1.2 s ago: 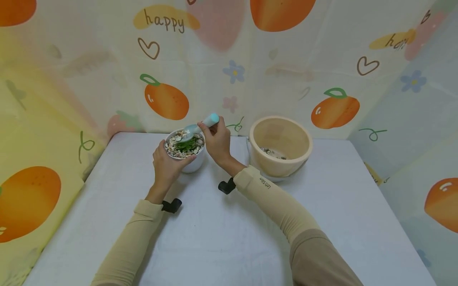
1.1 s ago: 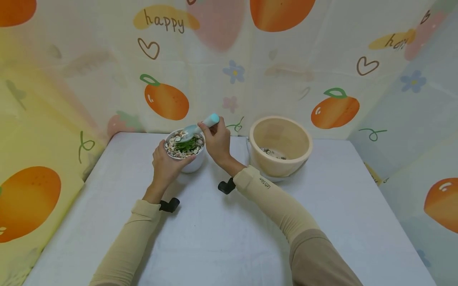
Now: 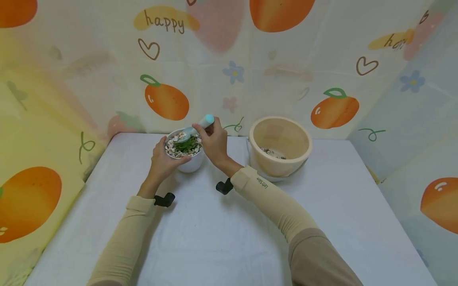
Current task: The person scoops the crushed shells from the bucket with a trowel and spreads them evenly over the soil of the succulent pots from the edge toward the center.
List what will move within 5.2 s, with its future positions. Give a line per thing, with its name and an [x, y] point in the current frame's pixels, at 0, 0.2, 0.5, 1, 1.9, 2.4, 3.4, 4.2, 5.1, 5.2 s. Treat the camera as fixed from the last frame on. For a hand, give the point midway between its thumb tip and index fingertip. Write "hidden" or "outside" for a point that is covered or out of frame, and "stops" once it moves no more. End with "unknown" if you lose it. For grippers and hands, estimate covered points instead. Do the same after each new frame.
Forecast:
light blue trowel: [195, 129] [196, 129] [196, 129] [194, 129] [195, 128] [193, 128] [203, 122] [216, 120] [238, 107] [241, 107]
right hand: [194, 123] [195, 123] [195, 123] [192, 124] [194, 121] [190, 122] [205, 115] [219, 111] [242, 96] [244, 95]

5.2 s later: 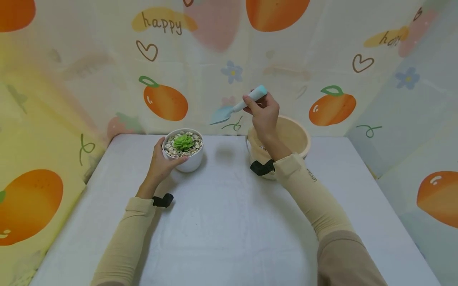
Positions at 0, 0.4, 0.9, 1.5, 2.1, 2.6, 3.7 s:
light blue trowel: [239, 106] [253, 104] [267, 109] [286, 113] [282, 125] [277, 133] [280, 142]
right hand: [242, 95] [258, 93] [273, 97] [290, 101] [282, 113] [275, 121] [285, 127]

